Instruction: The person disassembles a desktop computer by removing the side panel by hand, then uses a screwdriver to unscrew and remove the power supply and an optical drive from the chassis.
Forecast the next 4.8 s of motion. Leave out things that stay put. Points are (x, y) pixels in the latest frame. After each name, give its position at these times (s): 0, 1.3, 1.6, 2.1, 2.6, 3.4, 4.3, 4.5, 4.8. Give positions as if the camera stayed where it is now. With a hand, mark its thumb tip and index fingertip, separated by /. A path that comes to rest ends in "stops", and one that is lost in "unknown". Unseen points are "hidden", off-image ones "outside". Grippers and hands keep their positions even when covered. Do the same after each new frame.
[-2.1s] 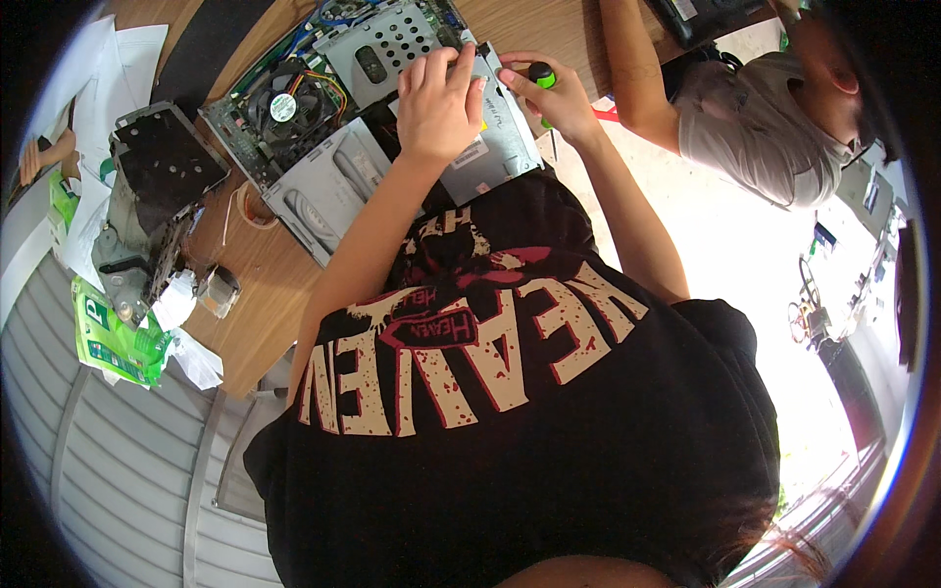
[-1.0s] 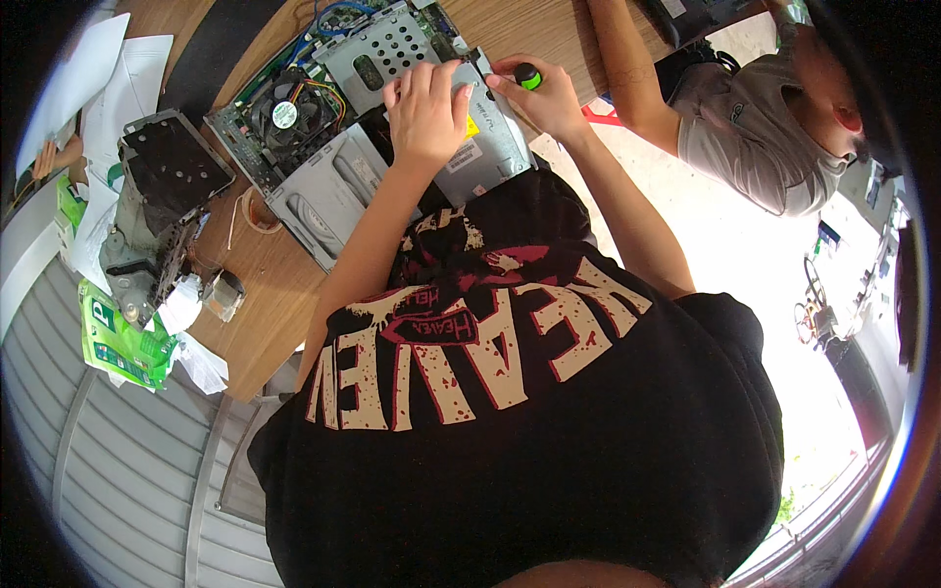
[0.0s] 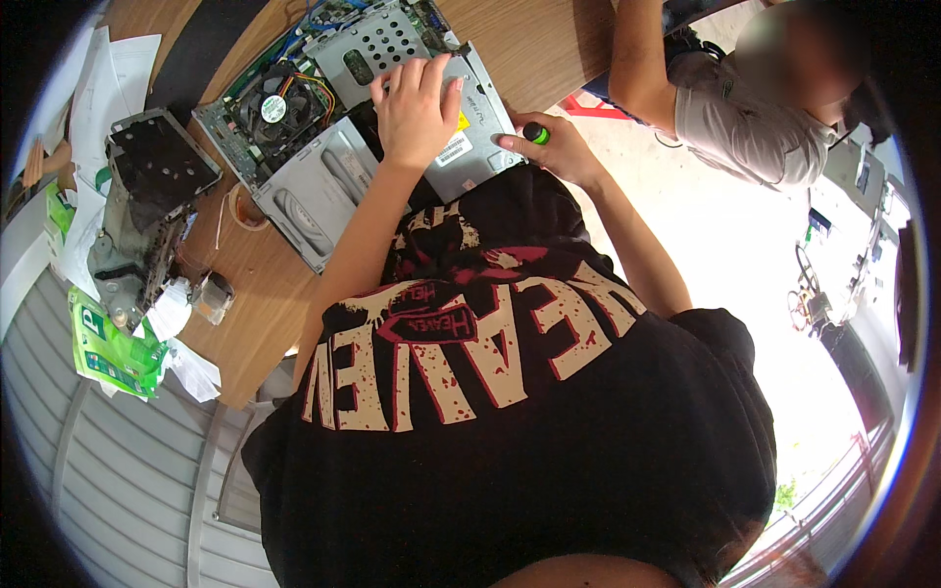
green-handled screwdriver: (537, 134) (516, 91) (517, 87) (515, 71) (507, 58) (559, 48) (531, 6) (533, 1) outside
left hand: (458, 83)/(449, 58) (456, 81)/(425, 42) (455, 79)/(430, 37) (453, 77)/(435, 45) (446, 85)/(436, 67) (448, 86)/(435, 65) (464, 114)/(430, 64) stops
right hand: (500, 147)/(506, 128) (476, 59)/(469, 51) (474, 65)/(467, 54) (465, 65)/(461, 54) (465, 58)/(456, 44) outside/(555, 0) outside outside outside

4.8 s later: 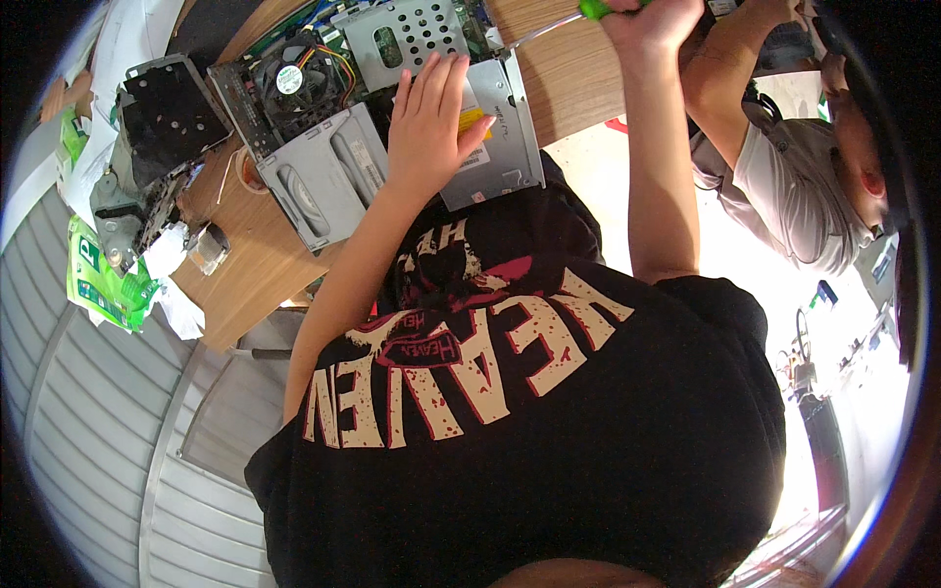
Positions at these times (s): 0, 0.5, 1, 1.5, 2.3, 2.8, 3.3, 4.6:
green-handled screwdriver: (591, 10) (584, 17) (578, 19) (606, 11) (626, 67) (582, 68) (559, 43) (541, 73)
left hand: (488, 117)/(464, 60) (485, 118)/(465, 59) (483, 121)/(461, 61) (483, 122)/(459, 61) (423, 185)/(400, 143) (415, 175)/(394, 140) (426, 171)/(399, 137) (478, 116)/(453, 66)
right hand: outside outside outside outside (699, 40)/(683, 56) (655, 27)/(644, 45) (531, 39)/(530, 14) (504, 87)/(517, 75)

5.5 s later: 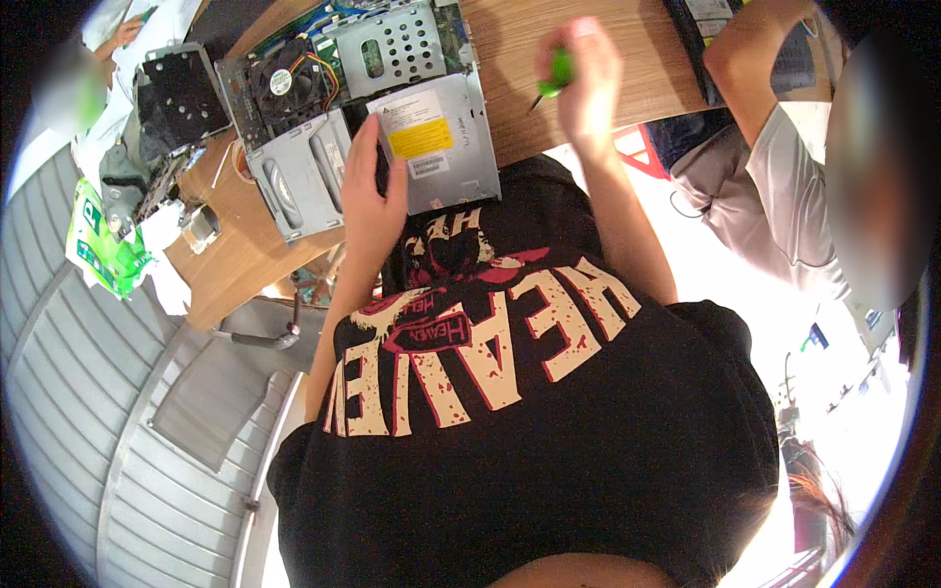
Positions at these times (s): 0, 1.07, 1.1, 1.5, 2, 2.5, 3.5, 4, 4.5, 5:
green-handled screwdriver: (557, 76) (540, 79) (574, 80) (506, 76) (497, 75) (550, 85) (552, 81) (533, 85) (526, 86) (524, 80)
left hand: (394, 159)/(370, 115) (428, 116)/(413, 60) (428, 116)/(413, 61) (427, 116)/(414, 64) (430, 117)/(415, 64) (437, 116)/(419, 57) (461, 146)/(429, 85) (462, 148)/(434, 88) (464, 150)/(436, 89) unknown
right hand: (596, 27)/(570, 38) (540, 66)/(556, 75) (552, 68)/(567, 79) (532, 80)/(543, 70) (524, 75)/(533, 64) (547, 54)/(546, 52) (625, 46)/(598, 75) (602, 51)/(581, 73) (585, 50)/(571, 76) (575, 37)/(565, 62)

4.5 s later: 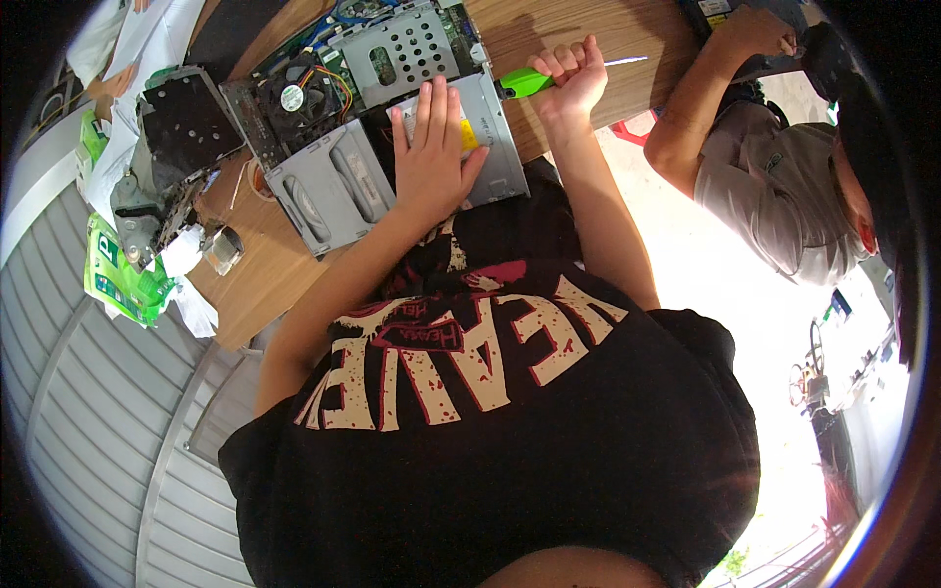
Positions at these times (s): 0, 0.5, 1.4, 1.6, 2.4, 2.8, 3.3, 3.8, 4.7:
green-handled screwdriver: (538, 79) (535, 74) (534, 121) (540, 120) (300, 185) (335, 160) (331, 145) (431, 17) (540, 106)
right hand: (592, 38)/(582, 65) (581, 26)/(573, 52) (495, 108)/(509, 93) (502, 104)/(516, 89) (224, 180)/(266, 179) (275, 159)/(320, 152) (272, 143)/(315, 137) (364, 5)/(402, 15) (501, 89)/(488, 59)

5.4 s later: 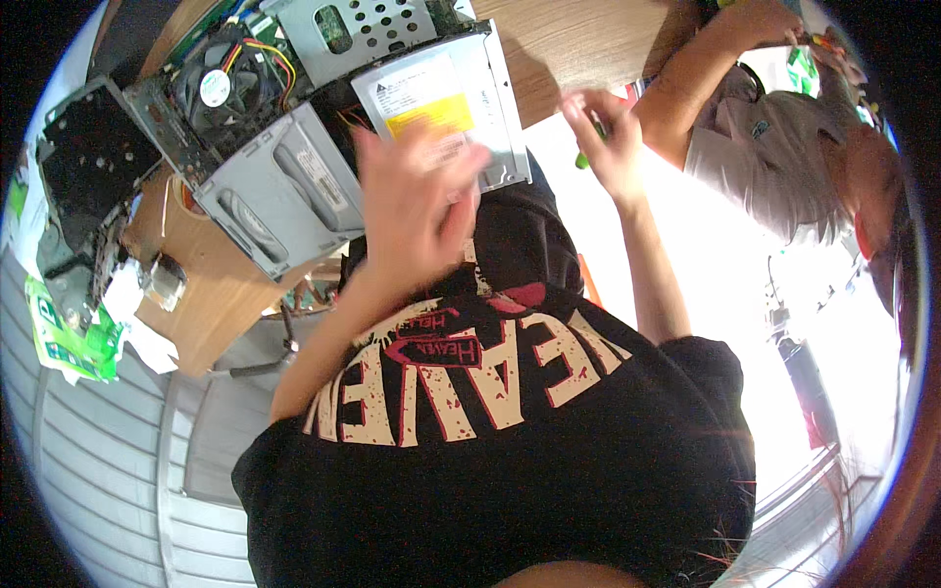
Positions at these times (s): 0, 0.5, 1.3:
left hand: (461, 183)/(462, 150) (345, 252)/(339, 242) (421, 183)/(418, 174)
right hand: (555, 110)/(557, 106) (506, 184)/(507, 174) (525, 199)/(523, 196)

